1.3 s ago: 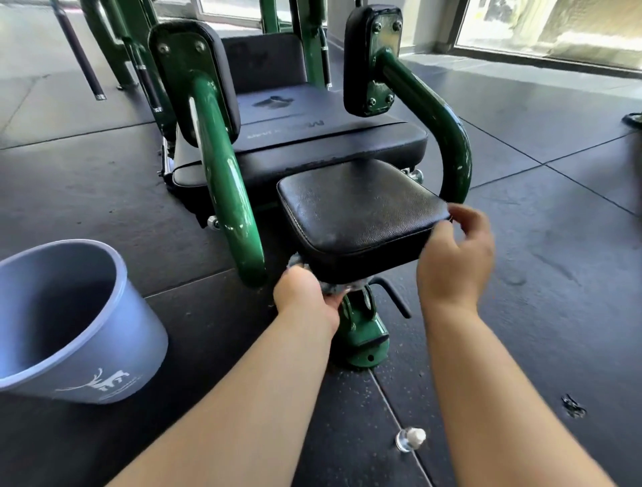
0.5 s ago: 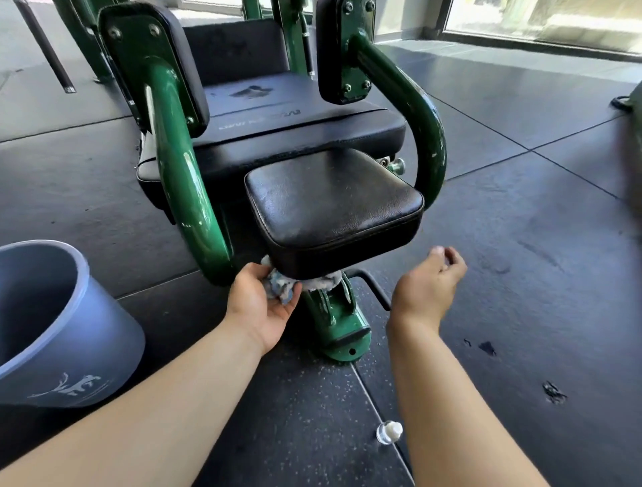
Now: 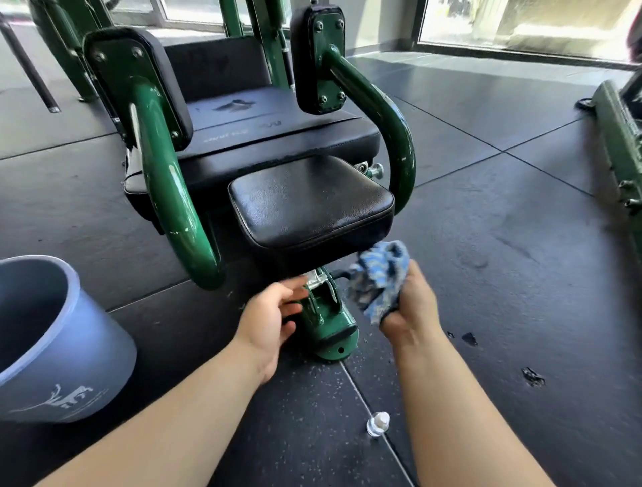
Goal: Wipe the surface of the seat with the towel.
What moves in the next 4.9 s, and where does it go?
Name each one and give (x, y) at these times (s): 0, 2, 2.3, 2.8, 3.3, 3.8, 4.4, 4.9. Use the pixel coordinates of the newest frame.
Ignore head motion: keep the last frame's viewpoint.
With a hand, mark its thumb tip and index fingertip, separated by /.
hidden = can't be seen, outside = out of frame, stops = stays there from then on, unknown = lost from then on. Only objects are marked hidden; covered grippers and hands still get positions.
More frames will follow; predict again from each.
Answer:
blue zigzag-patterned towel: (378, 278) (378, 206) (401, 242) (333, 307) (304, 307) (318, 340) (274, 164) (338, 194)
small clear spray bottle: (377, 425) (377, 425) (377, 425) (377, 425) (377, 425) (376, 427) (390, 275) (386, 257)
left hand: (290, 290)/(312, 282) (352, 194)/(349, 198) (352, 195)/(347, 201) (298, 255)/(300, 253) (276, 291)/(281, 281) (300, 331)/(310, 313) (264, 204)/(273, 186) (346, 224)/(345, 212)
right hand: (383, 256)/(369, 253) (357, 191)/(359, 189) (379, 204)/(373, 213) (334, 268)/(327, 276) (313, 281)/(303, 281) (368, 421)/(360, 384) (398, 271)/(402, 260) (393, 245)/(402, 235)

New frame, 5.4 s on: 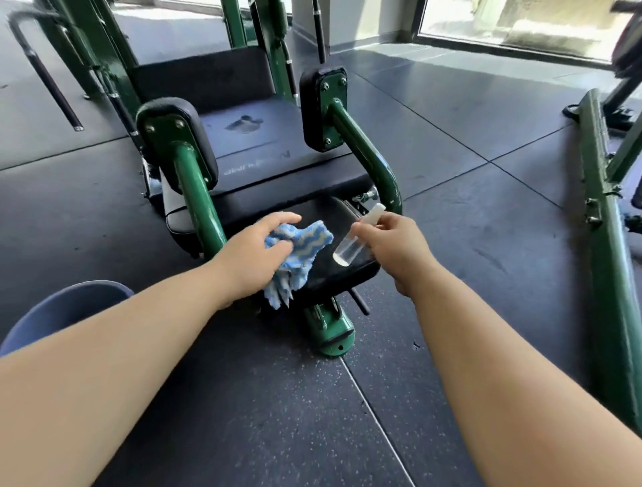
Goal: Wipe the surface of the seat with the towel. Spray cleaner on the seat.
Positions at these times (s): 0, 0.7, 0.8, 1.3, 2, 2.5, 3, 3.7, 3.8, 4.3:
blue zigzag-patterned towel: (296, 258) (106, 108) (126, 96) (165, 82) (185, 75) (233, 111) (244, 121) (249, 119) (248, 119) (225, 101)
small clear spray bottle: (357, 237) (238, 119) (247, 116) (263, 108) (257, 109) (283, 126) (274, 126) (300, 109) (285, 115) hidden
left hand: (288, 240)/(305, 220) (101, 84)/(137, 69) (118, 74)/(152, 63) (159, 69)/(184, 62) (180, 63)/(202, 61) (220, 106)/(242, 106) (232, 113)/(253, 117) (238, 110)/(258, 113) (236, 110)/(257, 112) (213, 94)/(236, 94)
right hand: (354, 226)/(353, 226) (243, 80)/(238, 110) (252, 89)/(246, 109) (275, 87)/(253, 107) (290, 99)/(253, 103) (305, 120)/(275, 129) (299, 124)/(271, 129) (315, 114)/(299, 124) (302, 116)/(289, 127) (264, 127)/(246, 147)

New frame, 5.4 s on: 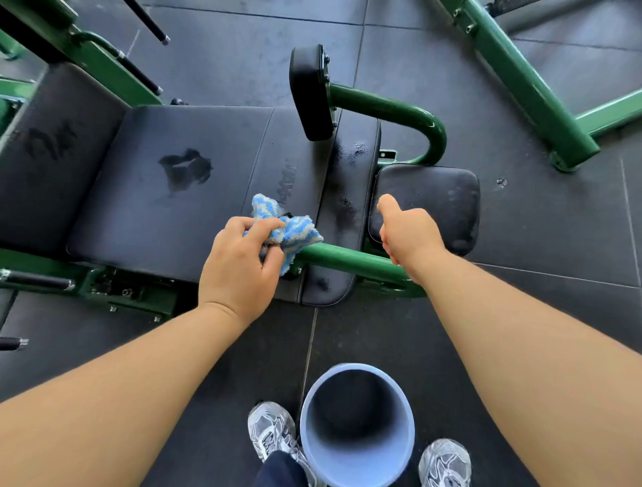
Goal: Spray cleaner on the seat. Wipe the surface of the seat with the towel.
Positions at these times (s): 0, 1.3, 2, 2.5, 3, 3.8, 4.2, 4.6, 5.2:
blue zigzag-patterned towel: (288, 231) (411, 333) (439, 349) (408, 228) (382, 198) (338, 184) (334, 178) (333, 162) (338, 143)
left hand: (270, 245)/(278, 223) (409, 326)/(412, 321) (432, 346)/(441, 327) (382, 243)/(387, 226) (327, 215)/(332, 209) (306, 183)/(314, 171) (317, 191)/(313, 156) (319, 185)/(311, 149) (314, 180)/(308, 146)
right hand: (378, 200)/(385, 238) (436, 340)/(430, 333) (455, 323)/(447, 334) (411, 229)/(416, 216) (390, 206)/(393, 200) (353, 193)/(337, 183) (343, 194)/(335, 190) (338, 187)/(327, 180) (342, 158)/(335, 145)

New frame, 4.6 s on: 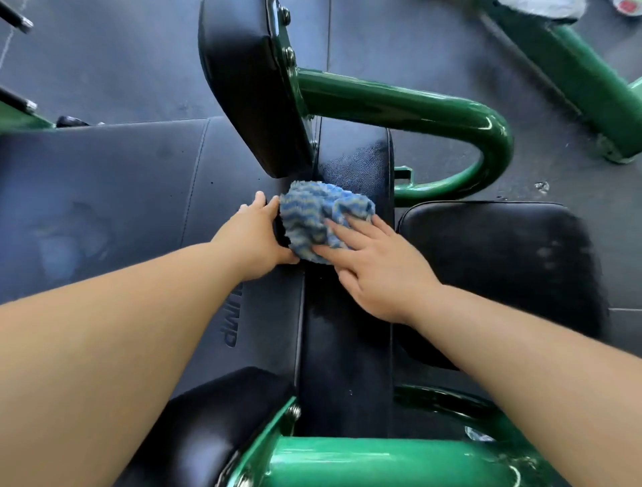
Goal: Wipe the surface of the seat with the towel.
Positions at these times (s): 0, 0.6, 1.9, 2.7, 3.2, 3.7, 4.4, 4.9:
blue zigzag-patterned towel: (321, 217) (326, 179) (335, 175) (375, 170) (340, 219) (329, 262) (358, 351) outside
left hand: (300, 256)/(280, 191) (292, 246)/(273, 185) (287, 264)/(279, 205) (288, 300)/(295, 231) unknown
right hand: (337, 266)/(315, 246) (336, 205)/(320, 180) (334, 197)/(326, 170) (360, 227)/(347, 191) (351, 263)/(318, 241) (359, 322)/(310, 284) (421, 350)/(367, 338) outside

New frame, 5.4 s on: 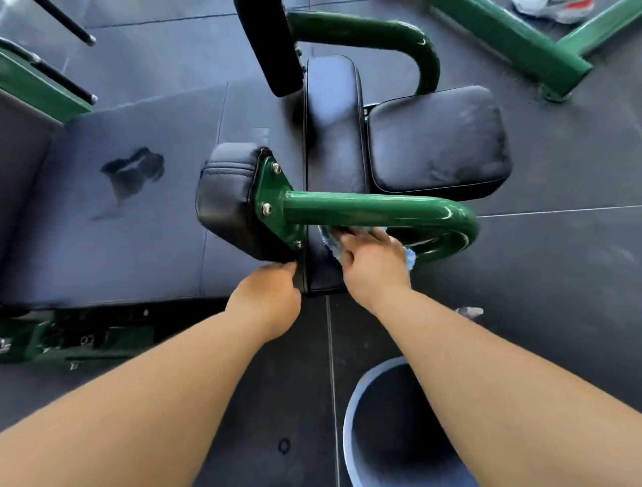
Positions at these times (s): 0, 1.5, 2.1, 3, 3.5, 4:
blue zigzag-patterned towel: (339, 241) (315, 249) (320, 261) (373, 276) (354, 292) (365, 285)
left hand: (292, 280)/(294, 257) (264, 272)/(261, 249) (270, 282)/(266, 262) (296, 287)/(293, 262) (353, 308)/(338, 265) (344, 297)/(352, 258)
right hand: (345, 249)/(335, 241) (319, 273)/(305, 261) (339, 265)/(324, 251) (375, 276)/(367, 253) (363, 289)/(353, 276) (372, 273)/(363, 264)

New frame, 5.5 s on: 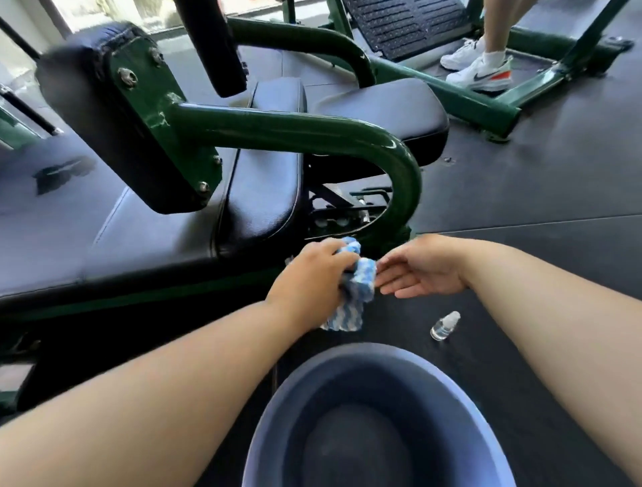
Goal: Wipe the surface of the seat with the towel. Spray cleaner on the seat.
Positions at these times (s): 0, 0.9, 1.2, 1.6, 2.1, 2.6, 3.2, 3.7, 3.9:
blue zigzag-patterned towel: (352, 286) (367, 288) (245, 278) (81, 245) (59, 264) (74, 263) (41, 257) (8, 179) (11, 162)
small clear spray bottle: (444, 325) (410, 308) (301, 271) (106, 264) (34, 218) (68, 209) (50, 197) (44, 66) (44, 35)
left hand: (339, 279)/(359, 266) (370, 264)/(357, 269) (239, 258)/(230, 257) (53, 221)/(56, 206) (46, 251)/(77, 230) (36, 266)/(81, 223) (13, 234)/(37, 235) outside/(5, 151) outside
right hand: (388, 265)/(379, 278) (409, 307)/(424, 310) (290, 261)/(303, 258) (71, 247)/(102, 241) (18, 215)/(51, 220) (74, 201)/(66, 179) (41, 166)/(42, 150) (22, 49)/(9, 58) (28, 35)/(20, 32)

